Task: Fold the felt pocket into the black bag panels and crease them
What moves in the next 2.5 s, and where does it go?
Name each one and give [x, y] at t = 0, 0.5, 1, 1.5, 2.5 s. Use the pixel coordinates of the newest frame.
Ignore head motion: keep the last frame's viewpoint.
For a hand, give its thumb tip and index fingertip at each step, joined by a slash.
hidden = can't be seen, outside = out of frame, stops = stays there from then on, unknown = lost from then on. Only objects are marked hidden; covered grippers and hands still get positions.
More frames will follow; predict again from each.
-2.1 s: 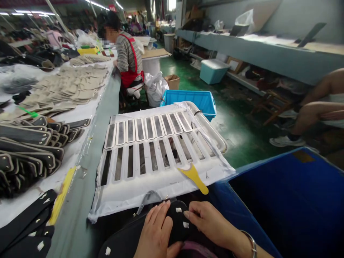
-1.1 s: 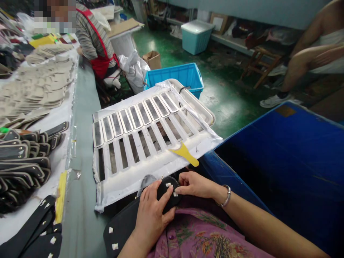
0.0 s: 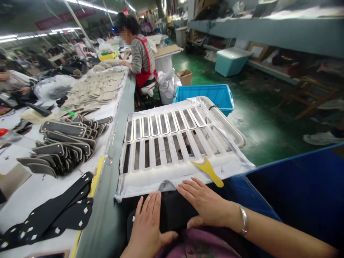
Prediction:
black bag with white-tabbed base panel: [172, 211] [170, 209] [153, 218] [157, 218] [165, 218]
left hand: [172, 228]/[162, 195] [173, 230]/[160, 199] [148, 233]/[133, 197] [128, 225]/[132, 209] [156, 199]/[158, 186]
right hand: [188, 232]/[177, 190] [186, 225]/[176, 191] [173, 241]/[154, 201] [137, 211]/[141, 201] [161, 195]/[164, 188]

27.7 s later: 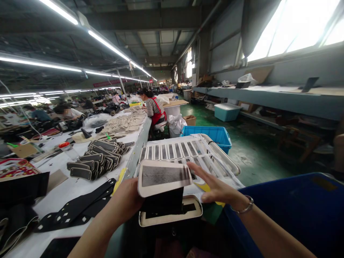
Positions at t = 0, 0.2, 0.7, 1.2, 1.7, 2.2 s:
black bag with beige-rimmed opening: [171, 221] [171, 221] [171, 222] [167, 226] [163, 231] [161, 229]
black felt pocket with beige-edged gray panel: [164, 188] [165, 190] [171, 193] [165, 204] [163, 210] [162, 211]
left hand: [146, 189]/[156, 183] [150, 192]/[157, 190] [150, 207]/[153, 209] unknown
right hand: [204, 197]/[190, 164] [181, 201]/[176, 166] [189, 198]/[181, 175] [182, 212]/[173, 187] [181, 220]/[169, 197] [180, 223]/[168, 200]

